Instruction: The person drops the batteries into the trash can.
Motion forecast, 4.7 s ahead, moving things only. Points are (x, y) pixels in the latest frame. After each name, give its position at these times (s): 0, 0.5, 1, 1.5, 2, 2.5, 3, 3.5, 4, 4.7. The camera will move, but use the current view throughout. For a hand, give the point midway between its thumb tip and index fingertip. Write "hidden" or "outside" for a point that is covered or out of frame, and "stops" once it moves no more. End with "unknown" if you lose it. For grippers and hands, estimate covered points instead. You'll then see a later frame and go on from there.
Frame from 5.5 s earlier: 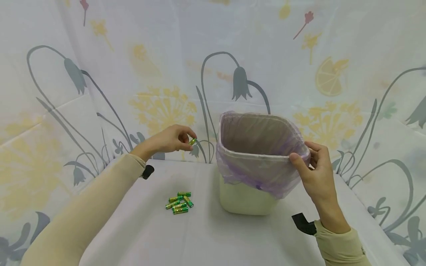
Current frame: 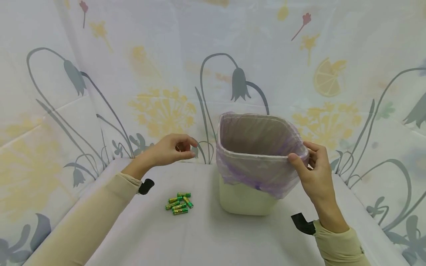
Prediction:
green and gold battery: (184, 194) (184, 194) (184, 194) (184, 194) (185, 194) (186, 192) (187, 191) (187, 191) (187, 189) (191, 171)
left hand: (199, 152) (195, 173) (191, 186) (190, 190) (191, 190) (190, 191) (191, 191) (191, 191) (190, 190) (196, 172)

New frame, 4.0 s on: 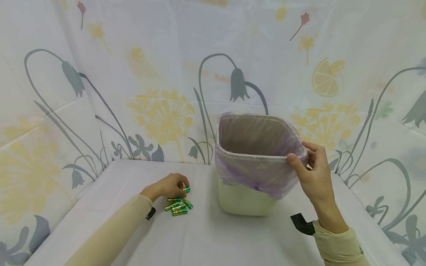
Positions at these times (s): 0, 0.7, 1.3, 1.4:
green and gold battery: (186, 190) (190, 171) (199, 149) (202, 143)
left hand: (189, 191) (195, 173) (203, 151) (205, 145)

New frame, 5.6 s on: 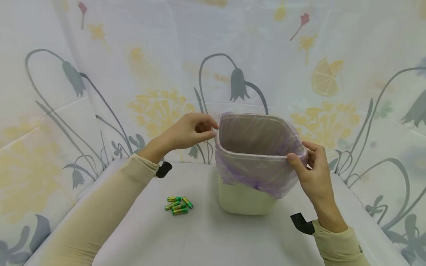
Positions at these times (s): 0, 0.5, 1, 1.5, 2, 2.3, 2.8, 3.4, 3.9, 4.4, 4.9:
left hand: (218, 134) (203, 159) (199, 183) (197, 198) stops

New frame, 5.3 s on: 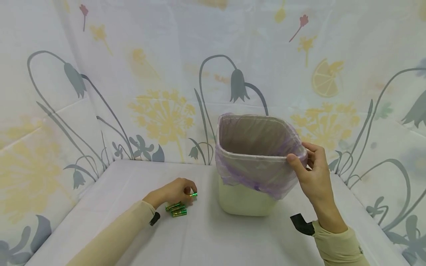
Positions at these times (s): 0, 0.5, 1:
green and gold battery: (193, 195) (191, 174) (191, 150)
left hand: (196, 197) (195, 176) (196, 152)

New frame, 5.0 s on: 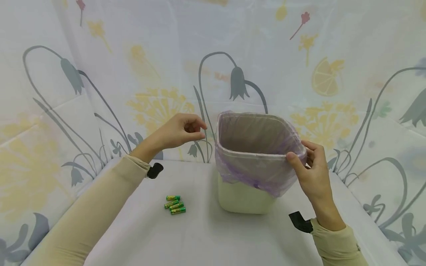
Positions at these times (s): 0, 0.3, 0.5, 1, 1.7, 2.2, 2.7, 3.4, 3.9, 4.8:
green and gold battery: (173, 198) (173, 198) (173, 198) (173, 198) (173, 198) (173, 198) (174, 197) (176, 194) (177, 194) (179, 179)
left hand: (208, 134) (195, 153) (189, 161) (181, 183) (177, 190) (178, 192) (179, 194) (181, 194) (182, 194) (184, 180)

